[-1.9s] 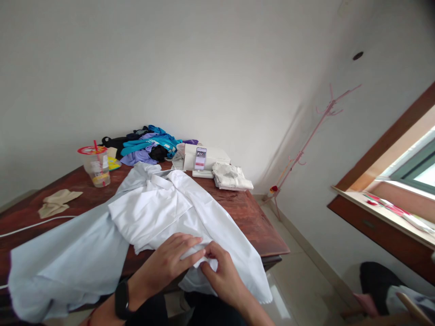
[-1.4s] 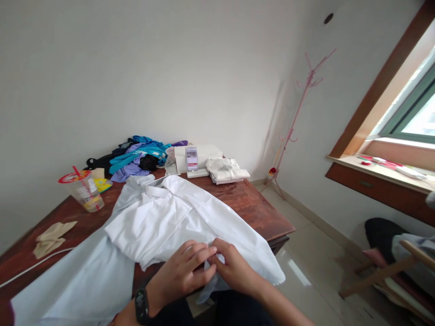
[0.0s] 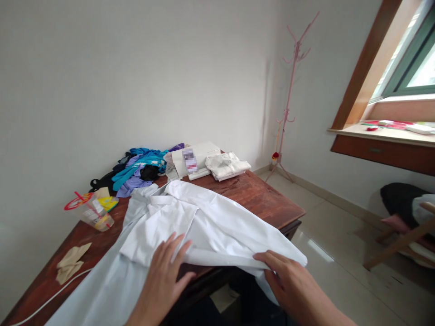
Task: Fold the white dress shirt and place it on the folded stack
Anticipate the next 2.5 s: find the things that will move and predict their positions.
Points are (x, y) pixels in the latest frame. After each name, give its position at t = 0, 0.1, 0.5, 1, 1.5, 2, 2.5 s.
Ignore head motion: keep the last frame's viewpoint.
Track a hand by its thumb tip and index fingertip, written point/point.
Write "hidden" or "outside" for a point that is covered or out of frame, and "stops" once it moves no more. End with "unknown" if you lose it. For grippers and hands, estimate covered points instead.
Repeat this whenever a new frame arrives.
white dress shirt: (207, 226) (208, 229) (208, 227) (220, 231) (227, 229) (222, 229) (218, 229)
left hand: (187, 264)/(190, 243) (165, 261)/(171, 240) (141, 250)/(152, 241) (147, 210)/(156, 211) (174, 202)/(178, 204) (190, 213)/(190, 201) (191, 226)/(187, 204)
right hand: (266, 270)/(251, 261) (268, 266)/(253, 258) (269, 257)/(257, 255) (280, 258)/(279, 268) (276, 258)/(284, 272) (281, 258)/(284, 259) (279, 260)/(287, 264)

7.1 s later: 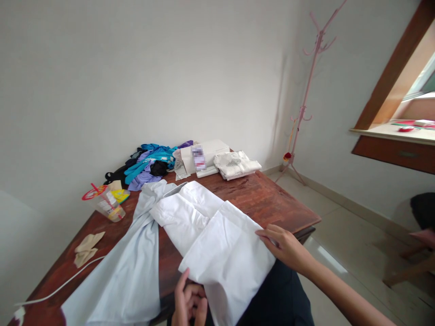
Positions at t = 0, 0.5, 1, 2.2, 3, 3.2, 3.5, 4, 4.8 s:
white dress shirt: (214, 244) (217, 243) (217, 239) (206, 245) (201, 229) (199, 228) (200, 228) (199, 230) (201, 239)
left hand: (200, 293)/(187, 266) (187, 246)/(181, 259) (184, 255)/(183, 245) (168, 277)/(178, 269) unknown
right hand: (262, 237)/(254, 235) (266, 232)/(259, 229) (270, 254)/(261, 231) (250, 209)/(252, 218) (225, 200)/(226, 203) (222, 200)/(221, 201) (223, 202)/(222, 201) (197, 211)/(194, 199) (197, 224)/(191, 208)

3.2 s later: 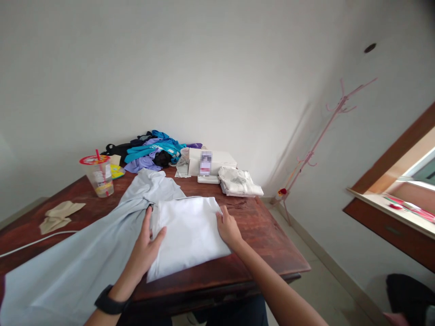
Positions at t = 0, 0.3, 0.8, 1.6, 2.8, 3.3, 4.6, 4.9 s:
white dress shirt: (189, 234) (190, 234) (189, 235) (188, 247) (193, 234) (191, 237) (199, 244) (197, 247)
left hand: (166, 224)/(153, 207) (168, 244)/(159, 219) (189, 221)/(192, 205) (204, 221)/(207, 204) (184, 209)/(184, 197) (181, 204)/(179, 197) (189, 209)/(191, 205) (189, 211)/(190, 209)
right hand: (220, 212)/(218, 213) (219, 215)/(218, 213) (193, 215)/(193, 202) (187, 229)/(185, 209) (210, 207)/(211, 201) (211, 207)/(212, 202) (208, 210)/(206, 202) (207, 213)/(204, 204)

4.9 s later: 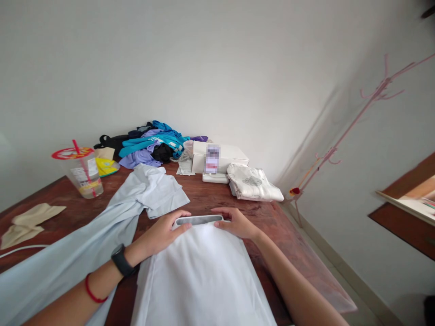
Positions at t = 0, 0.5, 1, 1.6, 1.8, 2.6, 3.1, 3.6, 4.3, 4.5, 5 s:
left hand: (191, 223)/(192, 218) (187, 222)/(180, 226) (186, 224)/(184, 219) (183, 220)/(184, 223) (183, 222)/(182, 222) (180, 218)/(181, 223) (178, 214)/(181, 216) (198, 248)/(207, 231) (197, 252)/(206, 229) (196, 253)/(205, 229) (196, 248)/(203, 227)
right hand: (214, 224)/(210, 212) (212, 219)/(205, 220) (211, 221)/(208, 210) (211, 219)/(210, 211) unknown

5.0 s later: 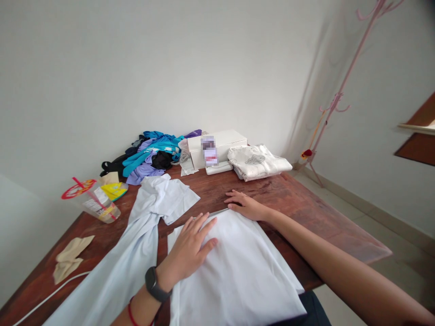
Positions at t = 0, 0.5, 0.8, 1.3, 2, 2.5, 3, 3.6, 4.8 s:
white dress shirt: (229, 268) (229, 269) (230, 269) (230, 268) (230, 268) (226, 264) (223, 267) (224, 261) hidden
left hand: (215, 241)/(217, 219) (211, 236)/(213, 217) (211, 236)/(213, 217) (212, 235)/(213, 217) (212, 235)/(213, 217) (211, 235)/(212, 217) (209, 235)/(206, 212) (197, 221)/(195, 206) (192, 218)/(192, 207)
right hand: (228, 206)/(224, 203) (228, 206)/(224, 203) (228, 206)/(224, 203) (228, 206)/(224, 203) (229, 206)/(224, 203) (244, 207)/(242, 200) (240, 223)/(236, 229) (241, 219)/(233, 230) unknown

